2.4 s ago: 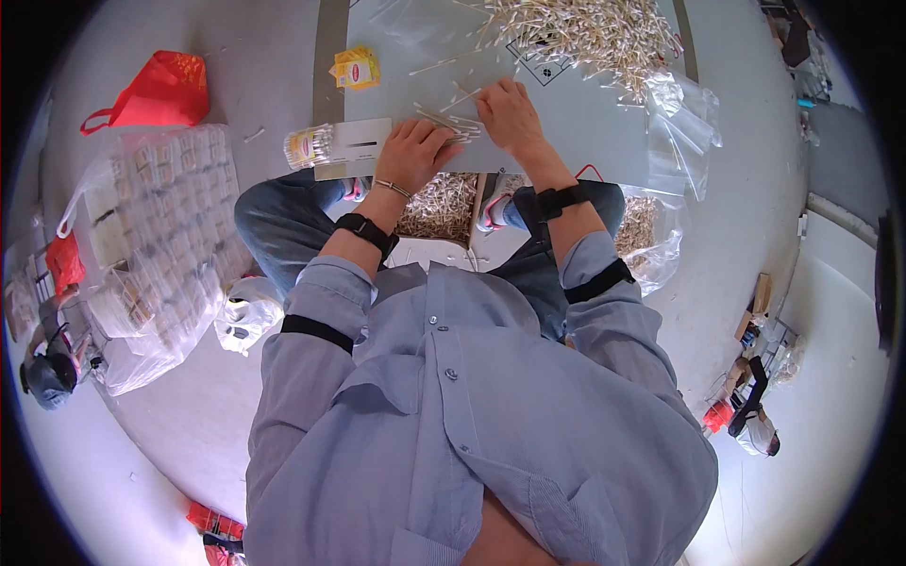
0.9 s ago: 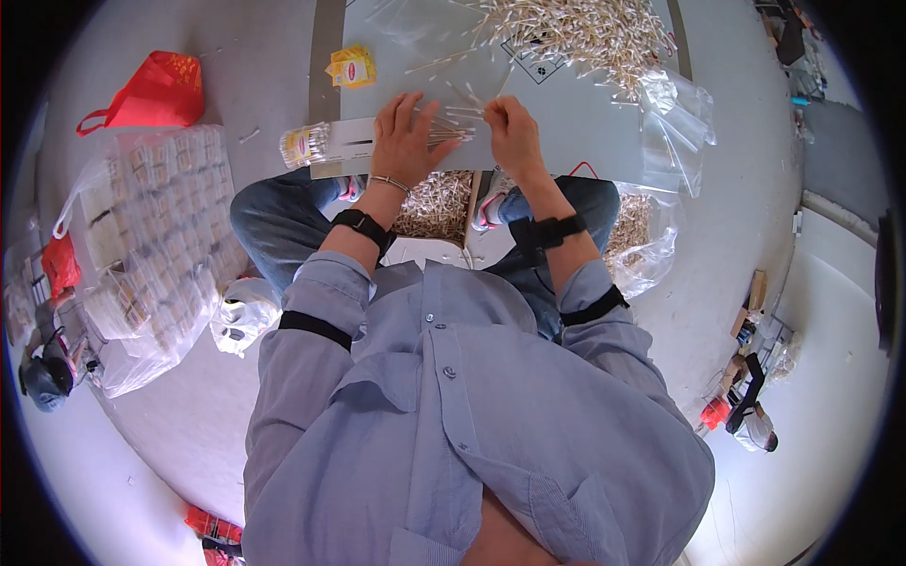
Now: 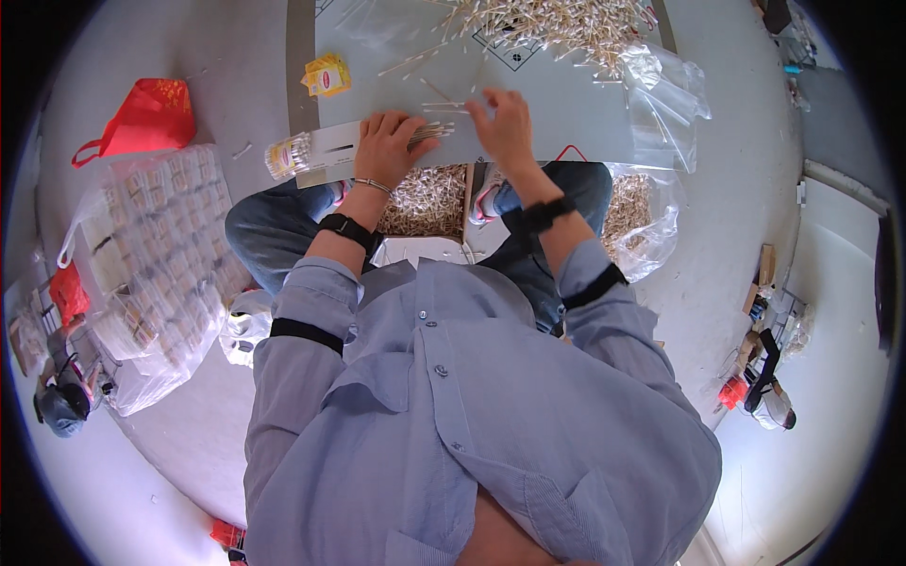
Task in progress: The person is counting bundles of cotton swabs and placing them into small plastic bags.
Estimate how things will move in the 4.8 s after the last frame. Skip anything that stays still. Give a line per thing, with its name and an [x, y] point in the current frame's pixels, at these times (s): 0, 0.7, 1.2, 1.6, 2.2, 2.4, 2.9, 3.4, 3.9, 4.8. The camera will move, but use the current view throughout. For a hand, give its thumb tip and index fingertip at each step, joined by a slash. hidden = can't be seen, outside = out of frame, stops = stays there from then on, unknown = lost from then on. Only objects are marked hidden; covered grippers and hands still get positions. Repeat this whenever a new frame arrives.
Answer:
left hand: [434, 145]/[422, 125] [435, 144]/[426, 111] [436, 142]/[412, 100] [437, 141]/[410, 93] [434, 132]/[429, 86] [407, 131]/[392, 89] [427, 137]/[422, 122] [429, 137]/[415, 111] [399, 130]/[393, 94] [385, 125]/[387, 95]
right hand: [470, 109]/[480, 103] [434, 79]/[432, 67] [446, 108]/[441, 102] [453, 108]/[447, 89] [459, 102]/[457, 80] [461, 122]/[464, 96] [447, 122]/[449, 116] [450, 120]/[452, 117] [465, 171]/[463, 159] unknown

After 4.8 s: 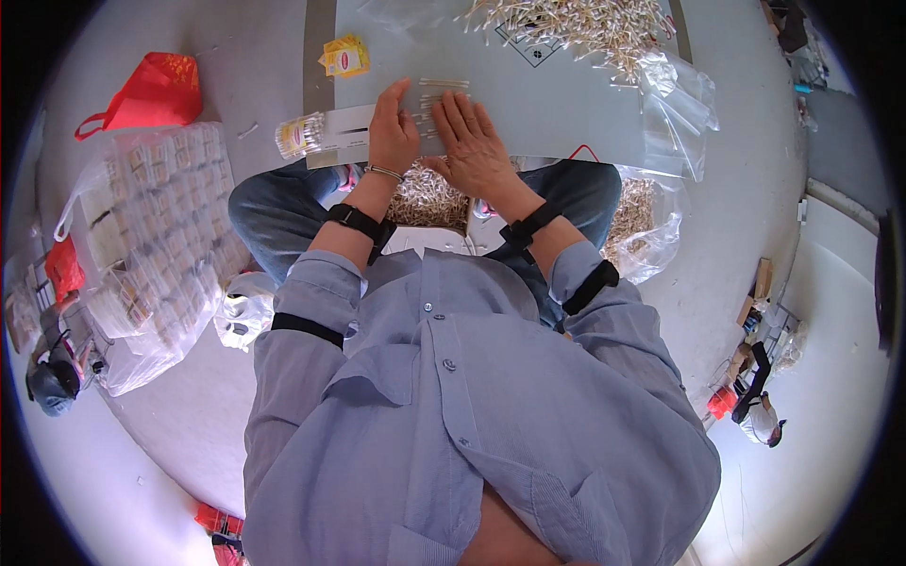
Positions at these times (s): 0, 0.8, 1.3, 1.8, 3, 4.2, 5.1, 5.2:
left hand: [401, 112]/[406, 82] [403, 113]/[407, 82] [412, 112]/[411, 79] [412, 105]/[410, 75] [427, 97]/[428, 76] [419, 152]/[435, 124] [421, 151]/[434, 117] [423, 150]/[435, 116]

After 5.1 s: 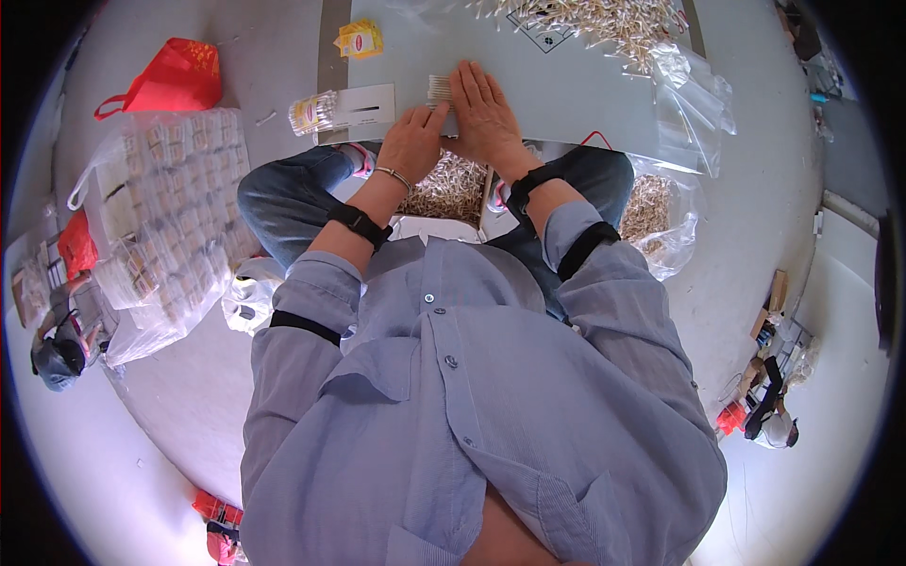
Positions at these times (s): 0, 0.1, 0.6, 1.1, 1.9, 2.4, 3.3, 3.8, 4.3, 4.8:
bundle of cotton swabs: [442, 92] [442, 92] [443, 90] [443, 87] [444, 86] [443, 85] [449, 103] [435, 102] [421, 103] [407, 103]
left hand: [433, 136]/[446, 102] [435, 135]/[447, 101] [438, 130]/[446, 100] [442, 126]/[447, 92] [441, 126]/[444, 89] [441, 122]/[441, 79] [441, 121]/[439, 85] [458, 92]/[459, 63] [453, 90]/[461, 70] [290, 104]/[277, 97]

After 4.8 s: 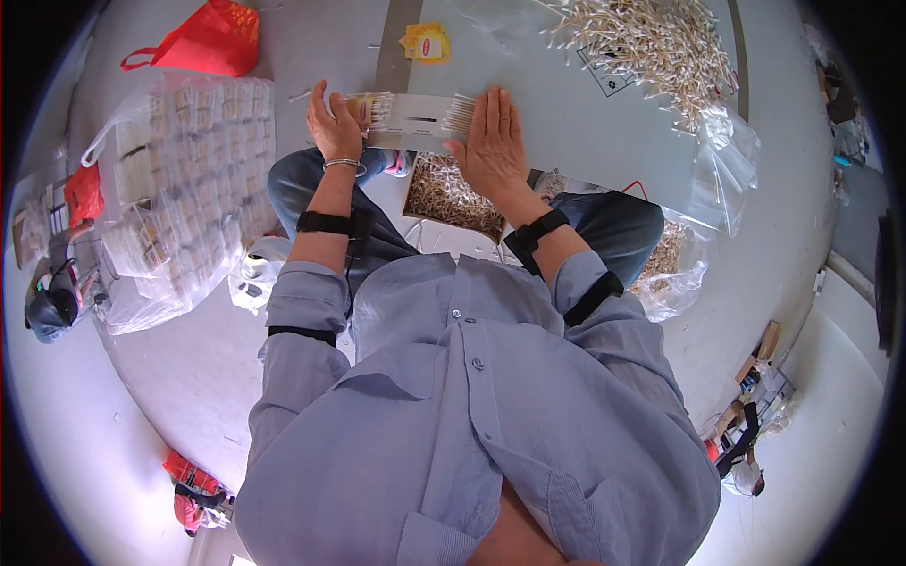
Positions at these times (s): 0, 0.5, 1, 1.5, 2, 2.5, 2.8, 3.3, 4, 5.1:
bundle of cotton swabs: [460, 116] [404, 115] [389, 111] hidden hidden hidden hidden hidden hidden hidden
small labelled plastic bag of swabs: [365, 112] [378, 113] [374, 111] [374, 114] [363, 114] [353, 110] [346, 107] [332, 101] [491, 150] [406, 143]
left hand: [338, 93]/[324, 82] [353, 95]/[357, 88] [354, 94]/[357, 91] [356, 97]/[361, 91] [383, 123]/[365, 88] [372, 131]/[378, 100] [345, 123]/[341, 94] [375, 82]/[326, 71] [511, 144]/[489, 118] [429, 143]/[419, 132]
right hand: [446, 144]/[484, 99] [397, 139]/[427, 90] [383, 140]/[408, 88] [404, 95]/[412, 69] [376, 102]/[385, 73] [344, 106]/[364, 74] [298, 119]/[312, 83] [378, 82]/[381, 73] [512, 131]/[516, 132] [474, 238]/[479, 239]

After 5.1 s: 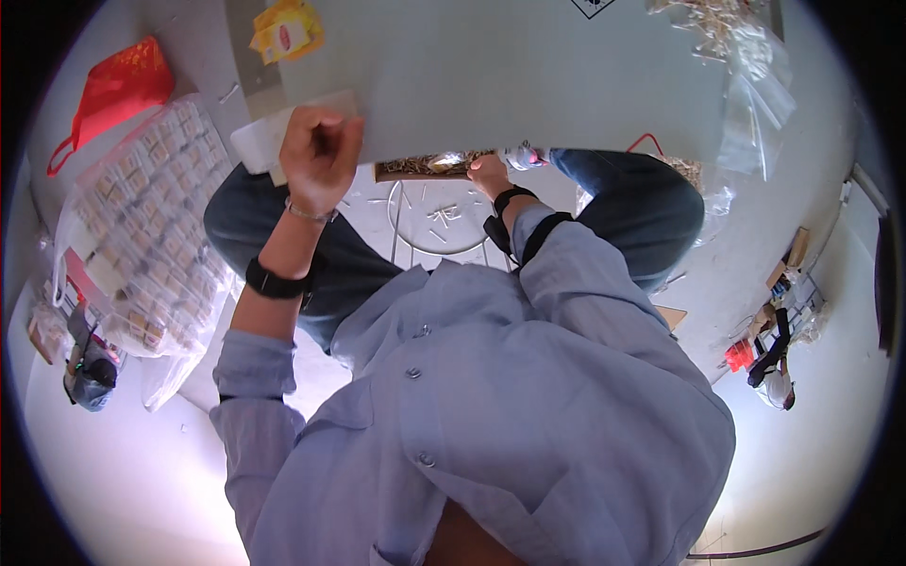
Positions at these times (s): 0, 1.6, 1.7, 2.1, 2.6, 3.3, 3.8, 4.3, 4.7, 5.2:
small labelled plastic bag of swabs: [328, 139] [473, 136] [471, 139] [452, 152] [454, 153] [452, 133] [455, 136] [457, 104] [461, 82] [466, 77]
left hand: [360, 122]/[340, 119] [482, 143]/[490, 109] [486, 146]/[496, 111] [475, 160]/[476, 120] [463, 144]/[464, 112] [440, 112]/[441, 87] [477, 131]/[467, 109] [456, 91]/[447, 76] [450, 72]/[446, 58] [452, 72]/[448, 52]
right hand: [467, 175]/[472, 174] [508, 153]/[509, 128] [510, 152]/[513, 125] [492, 152]/[488, 137] [481, 157]/[485, 151] [478, 140]/[483, 136] [488, 128]/[491, 121] [473, 93]/[473, 88] [480, 69]/[478, 61] [487, 61]/[476, 53]

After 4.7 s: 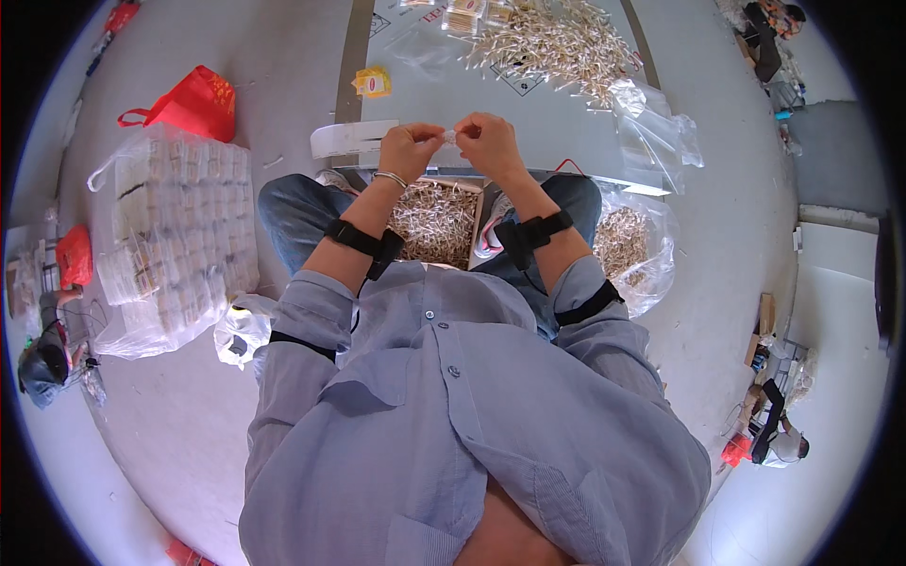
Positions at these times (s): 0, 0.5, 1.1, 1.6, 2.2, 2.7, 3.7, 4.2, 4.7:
right hand: [459, 135]/[458, 132] [464, 132]/[458, 129] [457, 134]/[455, 128] [457, 136]/[458, 133] [449, 136]/[448, 132] [447, 140]/[443, 129] [444, 142]/[439, 137] [444, 135]/[442, 130] [452, 129]/[447, 123]

